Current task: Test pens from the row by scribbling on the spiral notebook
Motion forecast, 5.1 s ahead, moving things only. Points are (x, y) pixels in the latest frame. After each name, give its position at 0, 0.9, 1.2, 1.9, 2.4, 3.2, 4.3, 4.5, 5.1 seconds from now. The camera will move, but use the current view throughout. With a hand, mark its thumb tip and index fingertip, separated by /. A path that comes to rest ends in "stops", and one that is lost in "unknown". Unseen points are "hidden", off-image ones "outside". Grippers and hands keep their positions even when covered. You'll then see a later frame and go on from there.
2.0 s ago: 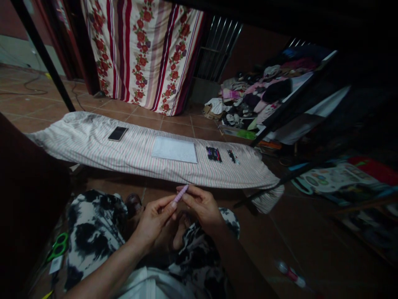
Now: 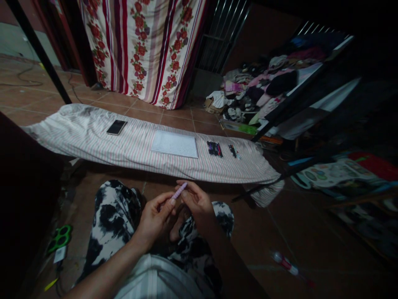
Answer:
left hand: (177, 201)/(178, 195) (174, 202)/(177, 199) (172, 203)/(176, 198) (171, 203)/(175, 193) (176, 201)/(179, 197) (175, 202)/(179, 199) (175, 205)/(180, 203) (177, 206)/(183, 204) (175, 204)/(179, 204)
right hand: (181, 191)/(178, 183) (183, 187)/(179, 187) (181, 187)/(181, 189) (181, 186)/(183, 192) (183, 188)/(179, 183) (184, 189)/(180, 182) (182, 192)/(178, 186) (183, 193)/(178, 190) (180, 192)/(177, 191)

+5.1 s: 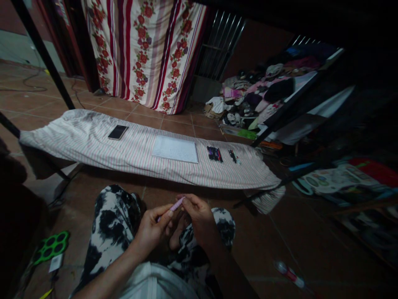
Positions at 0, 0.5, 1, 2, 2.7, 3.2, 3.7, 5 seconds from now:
left hand: (175, 211)/(180, 211) (179, 212)/(184, 218) (175, 212)/(178, 211) (173, 213)/(178, 208) (172, 210)/(177, 204) (176, 211)/(183, 208) (180, 214)/(182, 208) (182, 212)/(185, 209)
right hand: (181, 198)/(177, 198) (184, 198)/(180, 196) (181, 199)/(180, 200) (179, 196)/(180, 202) (180, 197)/(176, 189) (183, 198)/(178, 195) (188, 200)/(185, 198) (187, 198)/(185, 195)

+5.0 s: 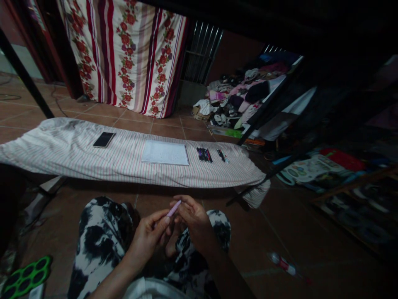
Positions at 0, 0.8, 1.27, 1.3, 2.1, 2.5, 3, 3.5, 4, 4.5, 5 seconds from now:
left hand: (173, 218)/(176, 215) (170, 221)/(171, 215) (171, 220)/(175, 218) (171, 220)/(176, 218) (168, 222)/(171, 215) (170, 220)/(172, 208) (170, 224)/(174, 230) (169, 223)/(172, 228) (168, 226)/(170, 235) stops
right hand: (177, 204)/(174, 201) (175, 206)/(173, 205) (177, 206)/(172, 201) (177, 206)/(172, 201) (176, 204)/(172, 203) (179, 200)/(175, 197) (174, 207)/(170, 200) (170, 206)/(168, 202) (172, 203)/(172, 200) (165, 210)/(165, 207) (166, 209)/(166, 210)

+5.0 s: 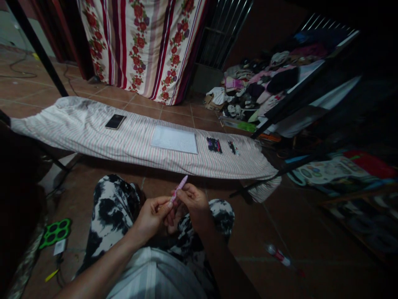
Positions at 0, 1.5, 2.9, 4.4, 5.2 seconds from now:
pink pen: (178, 189) (177, 192) (181, 197) (182, 189) (180, 192)
left hand: (177, 202)/(177, 211) (175, 205)/(177, 210) (179, 211)/(180, 216) (181, 201)/(182, 208) (180, 205)/(180, 211)
right hand: (175, 190)/(175, 191) (178, 191)/(175, 186) (184, 194)/(178, 189) (180, 191)/(175, 187) (185, 189)/(177, 186)

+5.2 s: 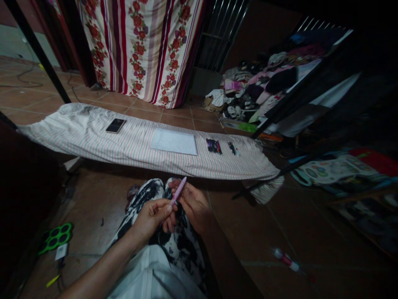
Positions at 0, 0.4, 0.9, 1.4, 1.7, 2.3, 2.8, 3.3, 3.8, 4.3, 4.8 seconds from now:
right hand: (182, 188)/(174, 186) (179, 189)/(175, 187) (179, 187)/(175, 186) (182, 185)/(176, 185) (180, 186)/(178, 187) (176, 189)/(173, 189) (173, 190)/(170, 188) (173, 191)/(169, 188) (178, 188)/(173, 185) (180, 187)/(178, 185) (181, 187)/(178, 185)

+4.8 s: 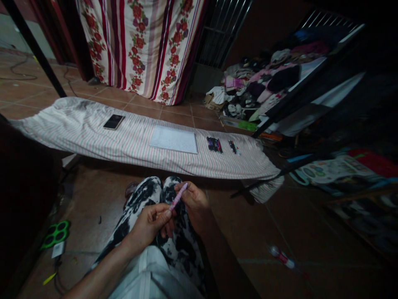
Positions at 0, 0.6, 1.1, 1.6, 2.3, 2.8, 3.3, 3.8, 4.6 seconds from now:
pink pen: (178, 197) (177, 198) (180, 192) (177, 192) (208, 187) (206, 180) (204, 180) (198, 170) (207, 145)
left hand: (176, 210)/(176, 218) (175, 210)/(174, 220) (179, 206)/(180, 205) (171, 209)/(175, 204) (151, 181)/(150, 175) (138, 169)/(142, 179) (137, 166)/(141, 178) (134, 166)/(140, 177) (170, 156)/(172, 152)
right hand: (182, 188)/(180, 186) (183, 187)/(180, 185) (182, 186)/(180, 179) (183, 186)/(189, 175) (199, 182)/(201, 179) (200, 177)/(199, 175) (200, 177)/(197, 177) (195, 167)/(190, 169) (204, 142)/(201, 145)

